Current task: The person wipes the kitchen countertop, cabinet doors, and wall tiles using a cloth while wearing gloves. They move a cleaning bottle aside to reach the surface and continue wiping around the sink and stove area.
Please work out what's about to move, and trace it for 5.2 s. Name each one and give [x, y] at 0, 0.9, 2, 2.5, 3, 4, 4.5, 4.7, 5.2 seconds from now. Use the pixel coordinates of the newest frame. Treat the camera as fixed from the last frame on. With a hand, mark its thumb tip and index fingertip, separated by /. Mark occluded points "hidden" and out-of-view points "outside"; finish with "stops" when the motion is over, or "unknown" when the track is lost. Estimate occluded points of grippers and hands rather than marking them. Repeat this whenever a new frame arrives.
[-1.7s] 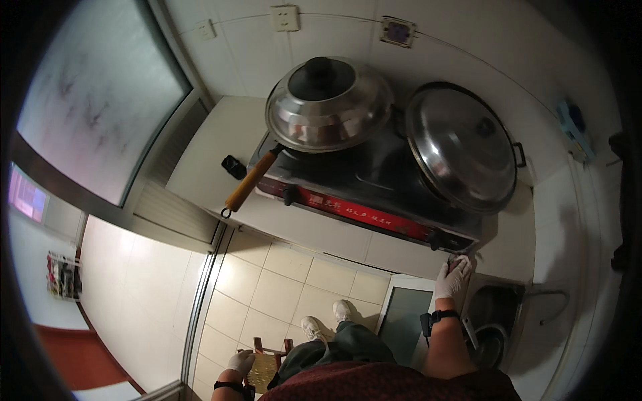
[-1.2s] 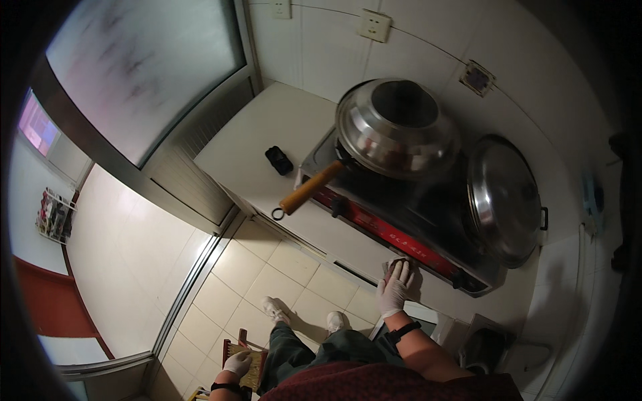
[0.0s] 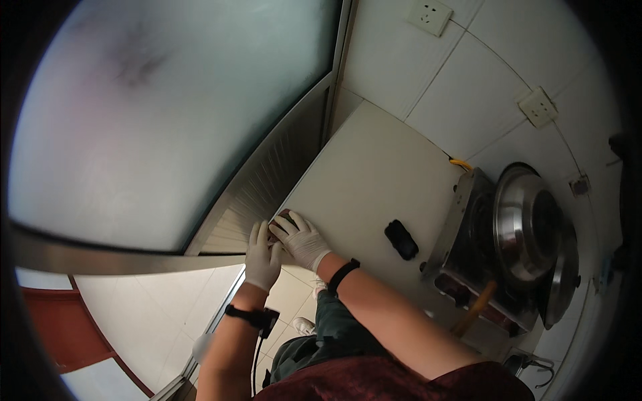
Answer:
pink and green cleaning cloth: [280, 225] [353, 120] [307, 225] [359, 139] [421, 155] [416, 180] [316, 232] [317, 241] [323, 242]
left hand: [277, 246]/[263, 225] [294, 223]/[281, 204] [288, 219]/[278, 194] [299, 218]/[284, 193] [301, 217]/[286, 193] [299, 217]/[283, 194] [297, 218]/[283, 189] [299, 214]/[284, 186] [298, 207]/[286, 181]
right hand: [285, 243]/[276, 224] [347, 125]/[349, 111] [309, 232]/[302, 217] [360, 144]/[360, 127] [414, 157]/[419, 143] [407, 182]/[421, 169] [316, 246]/[312, 218] [334, 250]/[334, 226] [389, 259]/[408, 240]

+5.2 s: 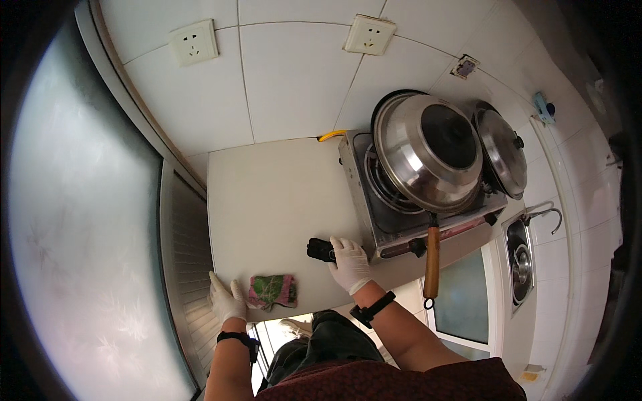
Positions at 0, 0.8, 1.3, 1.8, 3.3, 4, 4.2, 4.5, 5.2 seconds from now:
pink and green cleaning cloth: [273, 292] [273, 292] [269, 252] [304, 153] [318, 147] [335, 258] [367, 276] [371, 273] [321, 183]
small black device: [325, 251] [392, 215] stops
right hand: [332, 263]/[334, 237] [381, 240]/[389, 213] [268, 266]/[257, 252] [300, 164]/[295, 147] [317, 154]/[320, 141] [338, 273]/[337, 252] [372, 291]/[369, 270] [362, 286]/[375, 268] [313, 199]/[318, 178]

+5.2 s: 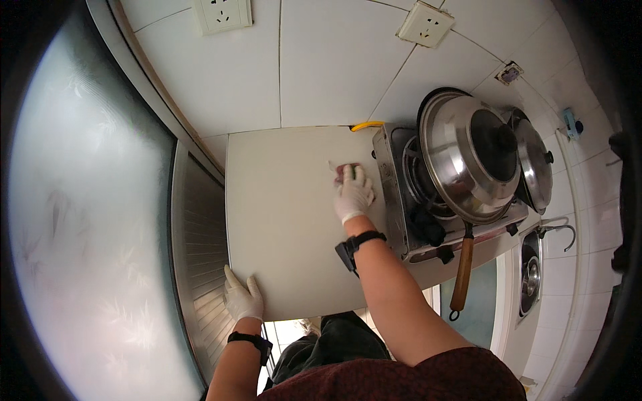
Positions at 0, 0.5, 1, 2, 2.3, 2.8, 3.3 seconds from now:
pink and green cleaning cloth: [348, 174] [284, 289] [406, 265] [454, 256] [461, 246] [345, 292] [265, 304]
left hand: [250, 279]/[223, 267] [244, 279]/[218, 263] [261, 290]/[219, 273] [280, 357]/[264, 343] [280, 381]/[273, 377] [294, 397]/[288, 393] [261, 387]/[259, 384]
right hand: [340, 192]/[346, 170] [289, 305]/[277, 290] [392, 278]/[401, 261] [449, 266]/[450, 251] [449, 255]/[457, 240] [339, 308]/[333, 291] [264, 315]/[255, 307]

